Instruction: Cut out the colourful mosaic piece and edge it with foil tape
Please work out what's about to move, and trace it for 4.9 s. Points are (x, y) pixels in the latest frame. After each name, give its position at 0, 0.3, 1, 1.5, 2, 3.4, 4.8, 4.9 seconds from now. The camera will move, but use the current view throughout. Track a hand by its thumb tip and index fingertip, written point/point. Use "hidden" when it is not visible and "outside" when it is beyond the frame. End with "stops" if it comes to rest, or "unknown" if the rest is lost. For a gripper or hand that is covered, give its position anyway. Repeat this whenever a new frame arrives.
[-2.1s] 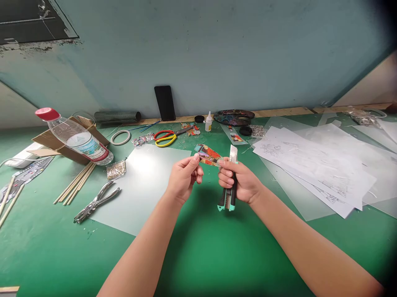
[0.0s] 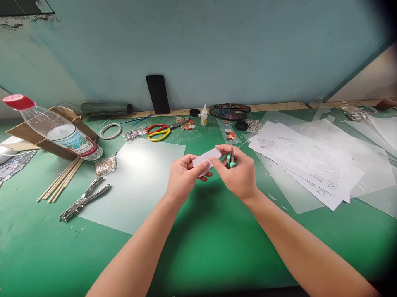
colourful mosaic piece: (207, 158) (206, 158) (204, 159) (207, 160) (206, 159) (197, 157) (198, 166) (198, 166)
black and teal utility knife: (231, 159) (229, 161) (227, 167) (232, 165) (231, 167) (228, 167) (225, 174) (225, 174)
left hand: (212, 162)/(205, 163) (212, 161)/(204, 165) (204, 163)/(205, 167) (202, 163)/(204, 166) (200, 163)/(204, 166) (204, 157)/(193, 146) (205, 167)/(199, 150) (205, 166)/(199, 149)
right hand: (213, 158)/(215, 150) (214, 157)/(212, 149) (212, 160)/(211, 148) (212, 158)/(214, 152) (211, 159)/(213, 153) (210, 158)/(210, 160) (209, 167)/(209, 174) (209, 168)/(208, 173)

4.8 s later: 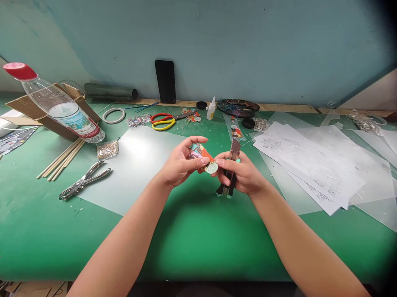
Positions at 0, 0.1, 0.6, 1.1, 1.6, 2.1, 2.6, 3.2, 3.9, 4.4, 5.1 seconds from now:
colourful mosaic piece: (204, 158) (204, 158) (203, 154) (208, 156) (213, 164) (215, 168) (212, 168) (211, 163) (212, 158) (218, 156) (217, 157)
black and teal utility knife: (231, 168) (231, 168) (230, 166) (230, 164) (229, 164) (230, 165) (230, 166) (233, 162) (239, 161) (239, 166) (233, 166)
left hand: (212, 159)/(206, 142) (211, 158)/(205, 141) (212, 158)/(203, 137) (213, 158)/(207, 143) (211, 157)/(211, 157) (211, 154)/(211, 165) (209, 151)/(210, 160) (208, 152)/(214, 146) (209, 154)/(214, 146) (211, 155)/(213, 153) (214, 154)/(209, 154)
right hand: (215, 160)/(214, 167) (215, 161)/(213, 166) (214, 158)/(213, 162) (214, 156)/(217, 161) (216, 154)/(219, 159) (216, 157)/(218, 162) (215, 157)/(222, 162) (215, 156)/(224, 162) (220, 154)/(224, 163) (221, 157)/(220, 162) (215, 161)/(216, 165)

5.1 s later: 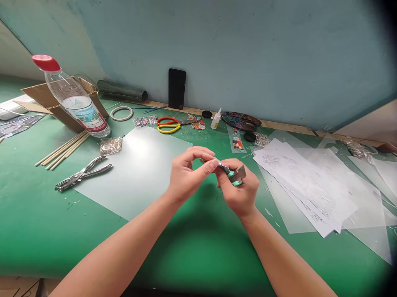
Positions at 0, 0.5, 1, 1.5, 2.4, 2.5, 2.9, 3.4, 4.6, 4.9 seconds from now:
colourful mosaic piece: (220, 166) (211, 162) (207, 165) (206, 161) (203, 156) (199, 151) (201, 146) (194, 140) (210, 153) (211, 154)
small glue bottle with yellow label: (216, 120) (216, 120) (216, 120) (216, 120) (216, 120) (216, 120) (216, 120) (215, 118) (241, 149) (235, 149)
left hand: (218, 162)/(213, 161) (219, 163)/(209, 156) (217, 168)/(216, 157) (213, 163)/(215, 162) (211, 155)/(207, 154) (206, 150)/(201, 150) (206, 148)/(200, 144) (196, 138)/(197, 137) (213, 153)/(214, 152) (214, 154)/(216, 151)
right hand: (217, 169)/(219, 173) (214, 167)/(216, 171) (217, 161)/(217, 166) (217, 158)/(219, 165) (217, 159)/(222, 157) (218, 158)/(224, 155) (229, 160)/(224, 156) (210, 119)/(216, 117) (243, 145)/(238, 151) (238, 146)/(234, 151)

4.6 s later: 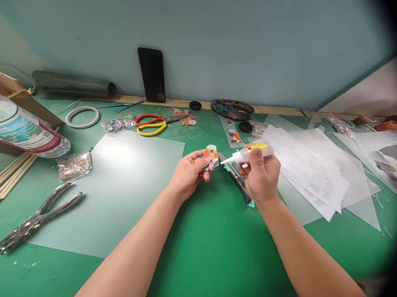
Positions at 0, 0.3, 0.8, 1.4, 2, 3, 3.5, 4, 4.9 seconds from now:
colourful mosaic piece: (210, 157) (212, 159) (214, 160) (215, 161) (216, 161) (210, 157) (210, 157) (215, 162) (215, 163)
small glue bottle with yellow label: (251, 152) (245, 154) (243, 155) (242, 155) (245, 154) (254, 158) (249, 151) (249, 157) (243, 159)
right hand: (254, 147)/(244, 151) (248, 148)/(239, 152) (252, 146)/(239, 153) (248, 145)/(243, 159) (253, 143)/(248, 157) (261, 135)/(247, 150) (254, 143)/(242, 145) (253, 149)/(245, 149) (246, 151)/(240, 155)

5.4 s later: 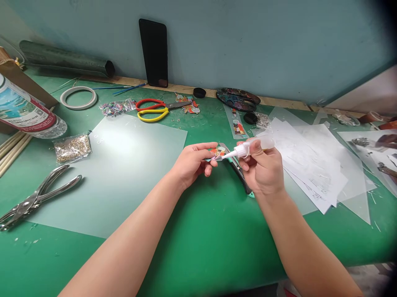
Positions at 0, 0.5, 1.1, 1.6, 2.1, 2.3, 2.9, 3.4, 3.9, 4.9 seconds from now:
colourful mosaic piece: (218, 153) (217, 152) (217, 152) (217, 152) (218, 152) (217, 152) (217, 152) (217, 152) (214, 157) (215, 163)
small glue bottle with yellow label: (252, 147) (255, 145) (254, 144) (254, 146) (253, 148) (255, 145) (255, 142) (255, 145) (263, 143) (254, 148)
left hand: (216, 154)/(219, 146) (216, 153)/(219, 146) (215, 153)/(218, 145) (216, 154)/(218, 145) (216, 153)/(218, 145) (216, 153)/(218, 145) (214, 153)/(218, 145) (215, 153)/(218, 145) (216, 158)/(223, 152) (217, 161)/(226, 160)
right hand: (253, 138)/(246, 147) (257, 136)/(250, 144) (256, 134)/(250, 139) (254, 138)/(249, 143) (252, 139)/(249, 147) (258, 136)/(252, 144) (271, 135)/(260, 135) (274, 135)/(259, 138) (264, 147)/(267, 135) (254, 142)/(258, 142)

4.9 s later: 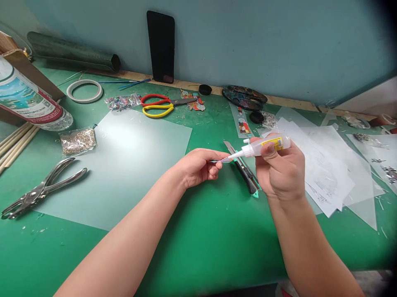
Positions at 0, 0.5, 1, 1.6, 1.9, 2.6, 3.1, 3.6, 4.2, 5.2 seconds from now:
small glue bottle with yellow label: (262, 147) (262, 147) (262, 146) (260, 146) (259, 146) (255, 147) (283, 146) (273, 149) (269, 154) (268, 155)
left hand: (222, 159)/(231, 158) (223, 158)/(231, 157) (223, 159)/(231, 158) (223, 159)/(230, 157) (222, 159)/(230, 158) (222, 159)/(231, 158) (224, 159)/(231, 157) (226, 161)/(232, 158) (231, 164)/(233, 162) (231, 163)/(235, 162)
right hand: (263, 141)/(267, 141) (261, 141)/(265, 142) (260, 140)/(265, 142) (258, 139)/(261, 143) (258, 139)/(261, 143) (258, 137)/(260, 144) (287, 129)/(302, 129) (374, 83)/(301, 141) (355, 93)/(300, 147) (360, 96)/(298, 149)

